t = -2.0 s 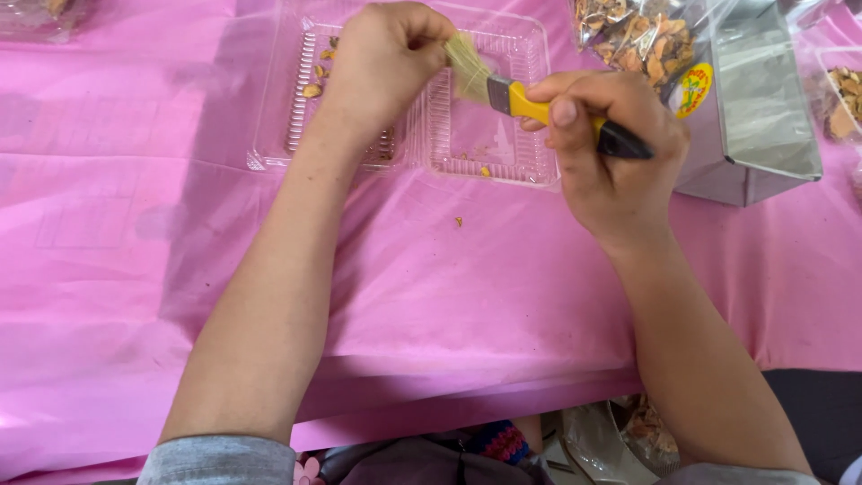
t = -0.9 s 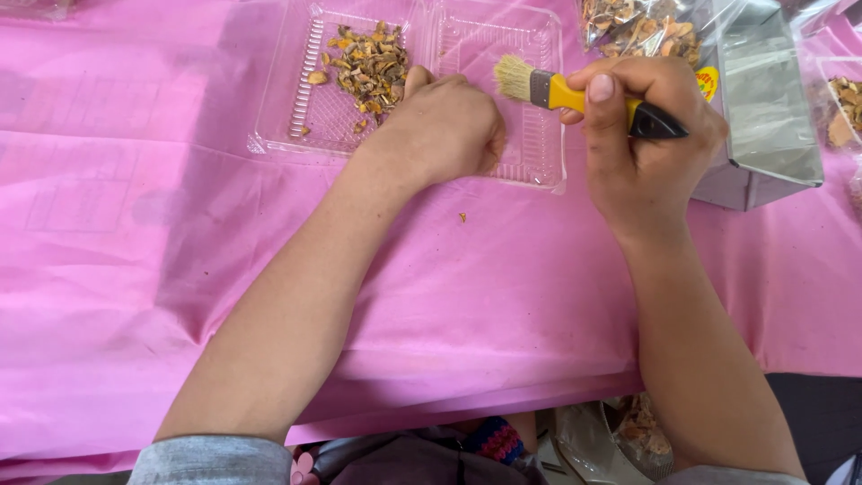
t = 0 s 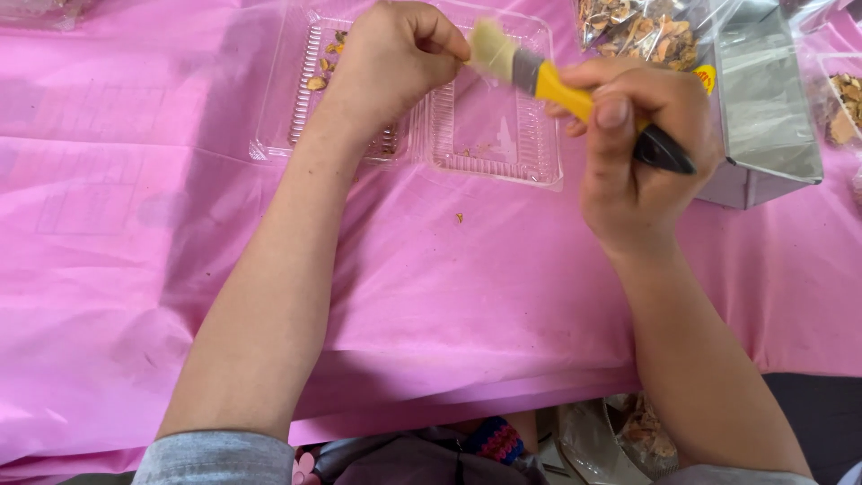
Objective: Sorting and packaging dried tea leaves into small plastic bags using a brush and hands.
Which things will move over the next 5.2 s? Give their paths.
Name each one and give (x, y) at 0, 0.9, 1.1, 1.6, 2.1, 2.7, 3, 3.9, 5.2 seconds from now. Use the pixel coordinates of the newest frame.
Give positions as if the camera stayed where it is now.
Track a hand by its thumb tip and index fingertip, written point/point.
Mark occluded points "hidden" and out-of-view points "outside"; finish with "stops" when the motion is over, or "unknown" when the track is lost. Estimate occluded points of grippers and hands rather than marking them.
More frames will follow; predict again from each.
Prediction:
yellow and black brush: (572, 97) (547, 97) (556, 83) (561, 73) (553, 74) (550, 79) (548, 82) stops
clear plastic clamshell container: (418, 89) (418, 89) (418, 85) (443, 62) (467, 74) (459, 73) stops
handful of dried tea leaves: (330, 65) (330, 65) (330, 65) (385, 58) (405, 74) (373, 88) stops
left hand: (451, 67)/(467, 61) (337, 39)/(368, 26) (298, 32)/(315, 9) (288, 63)/(299, 6) (340, 69)/(339, 37) (461, 88)/(432, 61) (418, 72)/(422, 60) (433, 38)/(404, 56) (430, 112)/(424, 105)
right hand: (617, 103)/(605, 96) (566, 94)/(556, 96) (573, 88)/(573, 89) (555, 93)/(555, 70) (529, 113)/(543, 84) (521, 121)/(534, 103) (516, 127)/(531, 107) (510, 131)/(525, 112) (511, 134)/(524, 112)

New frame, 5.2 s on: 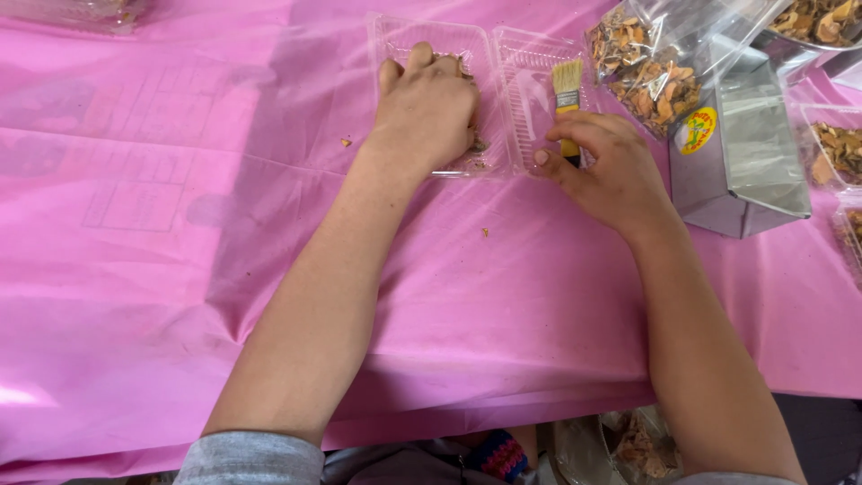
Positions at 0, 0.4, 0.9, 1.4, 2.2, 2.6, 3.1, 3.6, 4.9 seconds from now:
yellow and black brush: (568, 115) (567, 112) (564, 113) (568, 112) (547, 44) outside (333, 15) (386, 34) (363, 22)
left hand: (461, 133)/(455, 127) (441, 89)/(465, 94) (463, 98)/(462, 93) (441, 114)/(455, 124) (492, 41)/(470, 91) outside (354, 23)/(340, 36) (381, 59)/(375, 58) (358, 30)/(347, 12)
right hand: (538, 158)/(549, 139) (539, 159)/(547, 142) (539, 158)/(550, 139) (543, 157)/(551, 138) (545, 122)/(521, 108) (391, 37)/(373, 10) (383, 106)/(401, 27) (395, 110)/(399, 62) unknown

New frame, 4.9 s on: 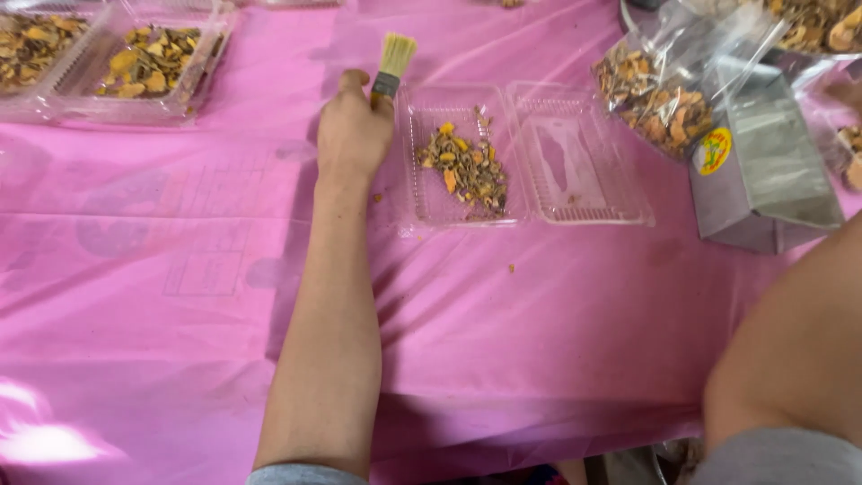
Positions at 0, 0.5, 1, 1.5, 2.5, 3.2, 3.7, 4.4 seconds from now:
yellow and black brush: (381, 98) (556, 130) (584, 175) stops
small clear plastic bag: hidden (797, 109) (705, 106) (532, 102) (507, 177) (540, 175) (539, 178) (572, 108)
left hand: (377, 96)/(366, 81) (533, 152)/(549, 147) (596, 148)/(562, 77) (573, 98)/(544, 39) (550, 158)/(570, 161) (575, 161)/(562, 167) (534, 155)/(502, 173) (540, 94)/(538, 115)

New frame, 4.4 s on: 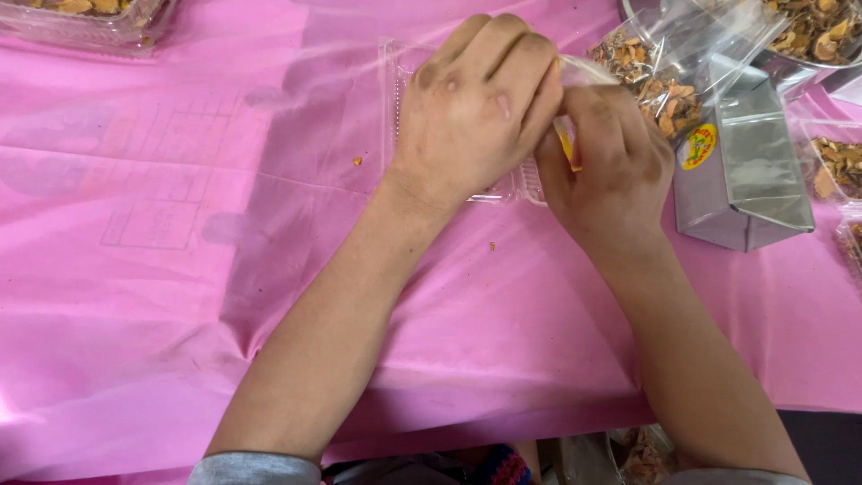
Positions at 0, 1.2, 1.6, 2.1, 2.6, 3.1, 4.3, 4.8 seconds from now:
small clear plastic bag: (572, 74) (484, 98) (559, 149) (518, 154) (538, 105) (547, 98) hidden (413, 49)
handful of dried tea leaves: (479, 170) (479, 170) (479, 170) (479, 170) hidden hidden (426, 131) (461, 90)
left hand: (542, 52)/(537, 76) (569, 121)/(569, 131) (573, 162)/(548, 147) (558, 202)/(557, 136) (572, 147)/(576, 131) (584, 127)/(583, 100) unknown
right hand: (559, 118)/(565, 110) (553, 160)/(551, 156) (520, 176)/(540, 184) (545, 181)/(517, 167) (585, 128)/(558, 158) (588, 116)/(577, 151) (398, 144)/(411, 107) (454, 82)/(446, 87)

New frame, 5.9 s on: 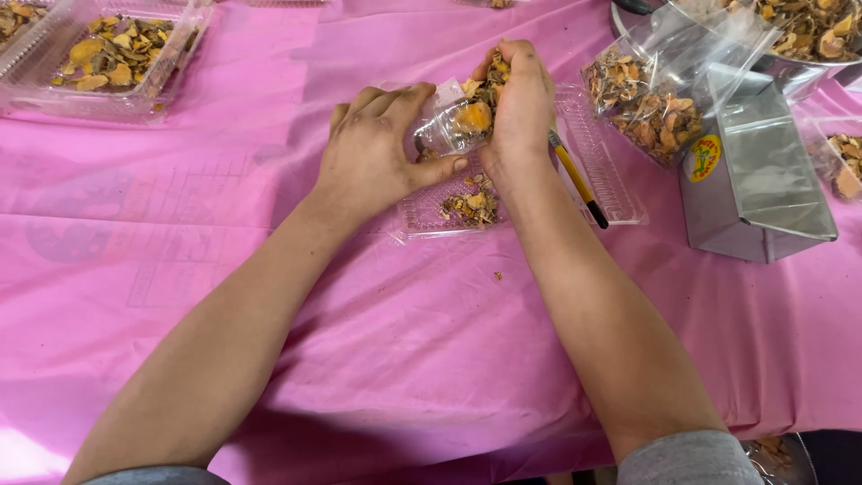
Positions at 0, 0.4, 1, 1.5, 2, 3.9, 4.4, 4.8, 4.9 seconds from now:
small clear plastic bag: (438, 128) (433, 127) (430, 126) (433, 129) (432, 126) (408, 83) (372, 142) (369, 149) (366, 127)
handful of dried tea leaves: (482, 97) (472, 100) (461, 106) (457, 114) (437, 127) (405, 95) (367, 155) (361, 159) (354, 138)
left hand: (462, 169)/(429, 89) (457, 166)/(423, 85) (452, 168)/(419, 82) (458, 175)/(426, 88) (452, 163)/(416, 83) (426, 88)/(412, 31) (398, 91)/(436, 111) (396, 90)/(420, 104) (374, 69)/(411, 72)
right hand: (501, 45)/(487, 54) (497, 33)/(484, 57) (478, 57)/(474, 45) (487, 54)/(473, 44) (452, 66)/(434, 41) unknown

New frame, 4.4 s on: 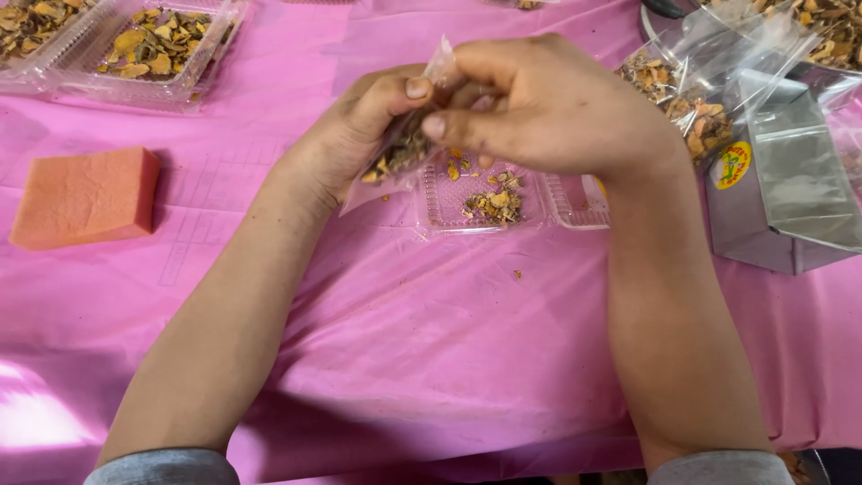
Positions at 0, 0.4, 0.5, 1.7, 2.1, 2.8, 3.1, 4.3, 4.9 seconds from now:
small clear plastic bag: (401, 135) (397, 142) (394, 121) (389, 136) (390, 134) (392, 134) (392, 137) (389, 124) (471, 132)
handful of dried tea leaves: (401, 145) (397, 150) (390, 130) (383, 144) (384, 142) (387, 142) (385, 148) (384, 134) hidden
pinch of dried tea leaf bits: (496, 202) (496, 202) (496, 202) (496, 202) (496, 202) (496, 202) (496, 202) (508, 208) (520, 100)
left hand: (431, 85)/(464, 106) (427, 85)/(449, 100) (406, 64)/(440, 69) (412, 80)/(433, 129) (412, 79)/(432, 131) (413, 78)/(432, 126) (414, 81)/(432, 130) (405, 63)/(424, 101) (496, 178)/(467, 79)
right hand: (427, 127)/(427, 111) (422, 89)/(426, 101) (487, 32)/(466, 48) (459, 133)/(440, 143) (430, 158)/(439, 161) (469, 172)/(460, 172) (506, 209)/(471, 170) (537, 202)/(504, 209) (508, 99)/(517, 71)

